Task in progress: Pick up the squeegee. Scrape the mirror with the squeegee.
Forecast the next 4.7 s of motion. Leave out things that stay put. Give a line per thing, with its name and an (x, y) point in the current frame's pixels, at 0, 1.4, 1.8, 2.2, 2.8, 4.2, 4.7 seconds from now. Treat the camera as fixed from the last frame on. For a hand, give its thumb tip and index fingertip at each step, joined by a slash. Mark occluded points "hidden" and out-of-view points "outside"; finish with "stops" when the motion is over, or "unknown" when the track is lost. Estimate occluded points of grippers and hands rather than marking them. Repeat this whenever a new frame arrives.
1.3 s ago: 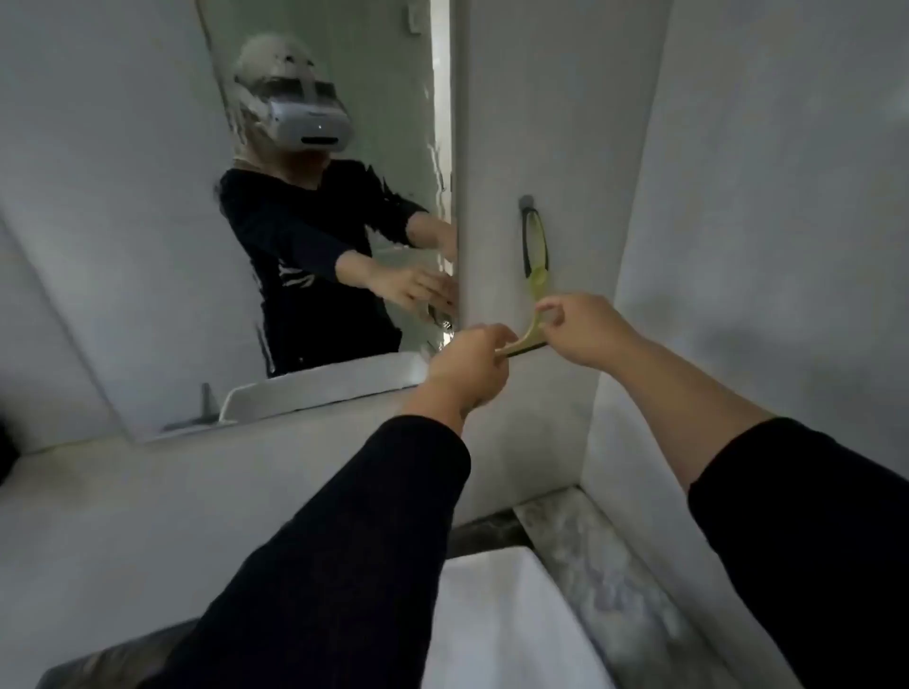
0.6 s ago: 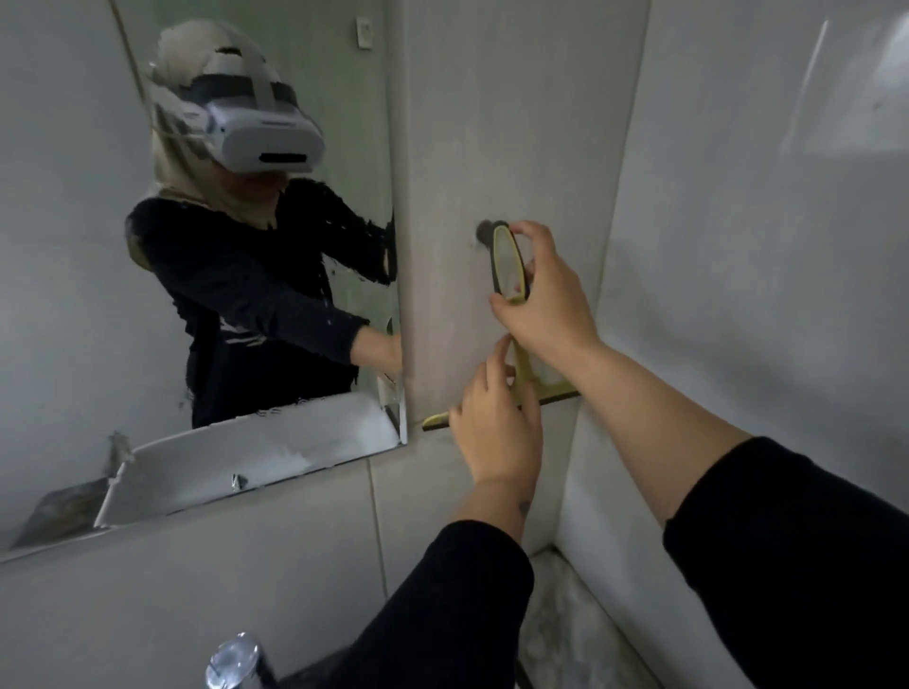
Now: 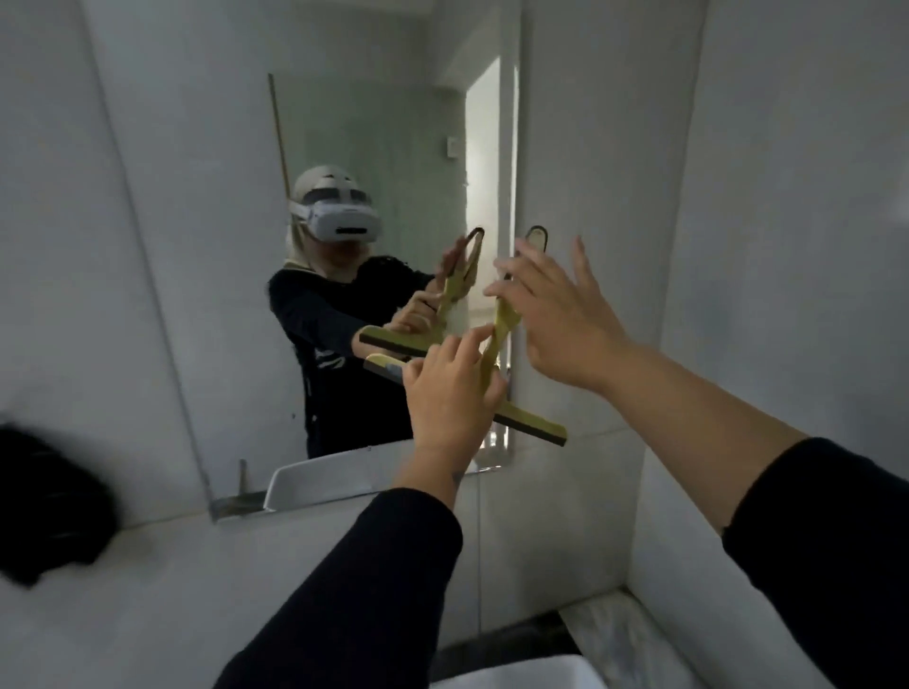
yellow-green squeegee: (496, 341) outside outside (481, 34) (346, 134) (462, 195) (368, 253)
left hand: (497, 368)/(490, 326) (252, 242)/(157, 161) (255, 243)/(156, 163) (259, 247)/(160, 169) (257, 241)/(160, 169) (248, 271)/(160, 209) (221, 249)/(160, 211)
right hand: (535, 320)/(493, 276) outside (390, 6)/outside (495, 67)/(472, 2) (327, 152)/(356, 90) (470, 214)/(452, 173) (358, 269)/(365, 221)

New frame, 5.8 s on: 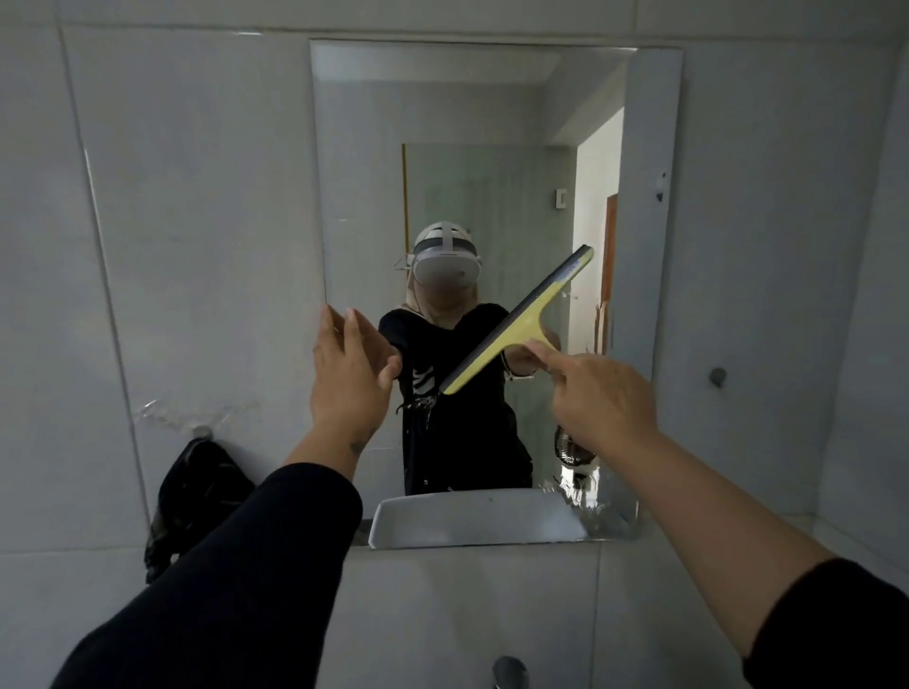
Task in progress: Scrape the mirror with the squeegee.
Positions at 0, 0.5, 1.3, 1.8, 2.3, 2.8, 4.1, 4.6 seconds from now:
yellow-green squeegee: (544, 352) (590, 400) (426, 459) (523, 456) (588, 476) (540, 521) (577, 580) (628, 633)
left hand: (389, 358)/(346, 306) (403, 354)/(344, 306) (391, 367)/(346, 307) (389, 379)/(344, 307) (376, 382)/(338, 307) (381, 380)/(342, 309) (444, 511)/(413, 455) (450, 521)/(415, 463)
right hand: (564, 366)/(525, 329) (587, 418)/(572, 370) (444, 493)/(420, 428) (541, 468)/(508, 425) (590, 493)/(577, 449) (531, 533)/(535, 488) (585, 576)/(555, 530) (625, 633)/(601, 586)

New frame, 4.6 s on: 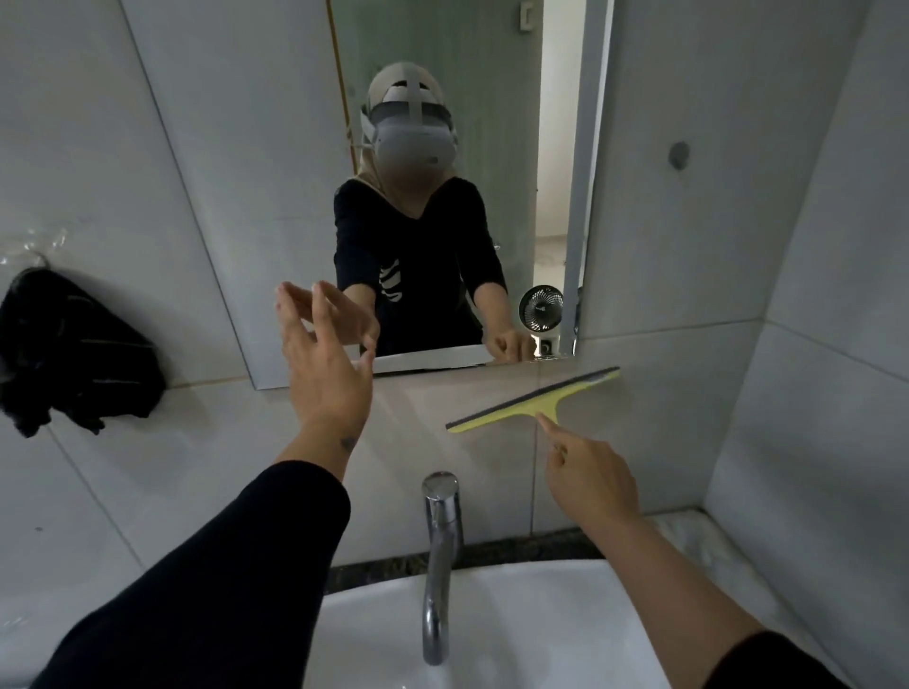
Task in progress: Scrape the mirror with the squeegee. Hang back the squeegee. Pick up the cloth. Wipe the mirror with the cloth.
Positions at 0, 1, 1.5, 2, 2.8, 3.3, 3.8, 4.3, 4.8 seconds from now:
yellow-green squeegee: (551, 426) (699, 262) (687, 232) (678, 233) (638, 155) stops
black striped cloth: (74, 355) (74, 355) (74, 355) (74, 355) (74, 355) (110, 359) (98, 263) outside outside
left hand: (370, 349)/(316, 283) (605, 373)/(653, 306) (682, 348)/(673, 267) (669, 340)/(665, 286) (122, 345)/(118, 318) (52, 332)/outside outside outside (211, 26)/outside
right hand: (556, 438)/(535, 400) (680, 218)/(709, 173) (664, 199)/(695, 155) (659, 221)/(696, 164) (211, 331)/(205, 317) (64, 299)/(46, 261) (3, 178)/outside outside outside

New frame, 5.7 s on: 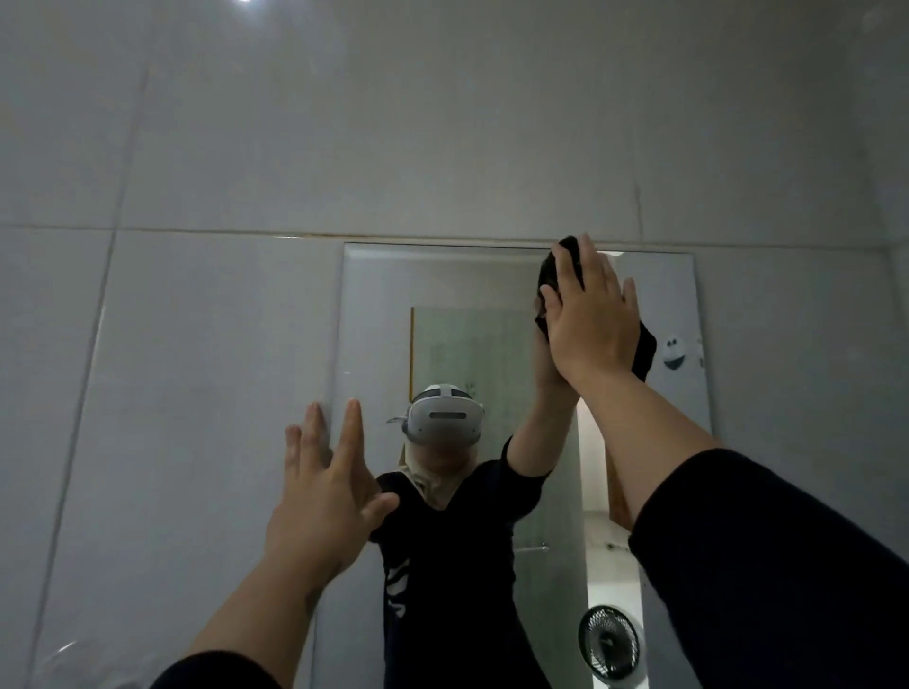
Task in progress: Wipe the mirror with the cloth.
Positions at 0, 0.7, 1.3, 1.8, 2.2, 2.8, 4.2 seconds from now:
black striped cloth: (592, 315) (682, 379) (387, 409) (546, 463) (692, 488) (630, 549) (674, 644)
left hand: (394, 489)/(345, 395) (399, 490)/(347, 398) (373, 597)/(310, 525) (364, 608)/(318, 518) (360, 611)/(320, 519) (355, 612)/(321, 517) outside/(317, 623)
right hand: (551, 289)/(560, 250) (647, 345)/(665, 314) (346, 420)/(331, 364) (496, 451)/(496, 397) (654, 454)/(664, 406) (592, 513)/(610, 463) (624, 607)/(633, 545)

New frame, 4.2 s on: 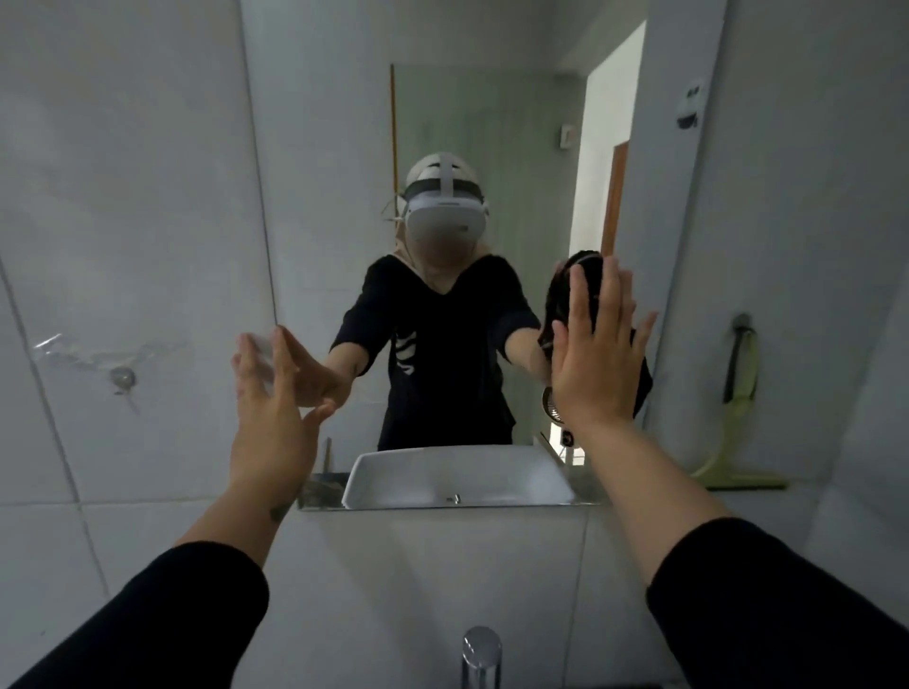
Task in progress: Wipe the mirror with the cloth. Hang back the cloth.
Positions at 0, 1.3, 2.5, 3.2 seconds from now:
black striped cloth: (596, 338) (357, 443) (599, 500) (183, 531)
left hand: (321, 403)/(273, 323) (285, 506)/(230, 442) (441, 533)/(429, 473) (146, 471)/(155, 465)
right hand: (561, 318)/(581, 266) (308, 465)/(273, 422) (595, 519)/(594, 458) (192, 445)/(184, 437)

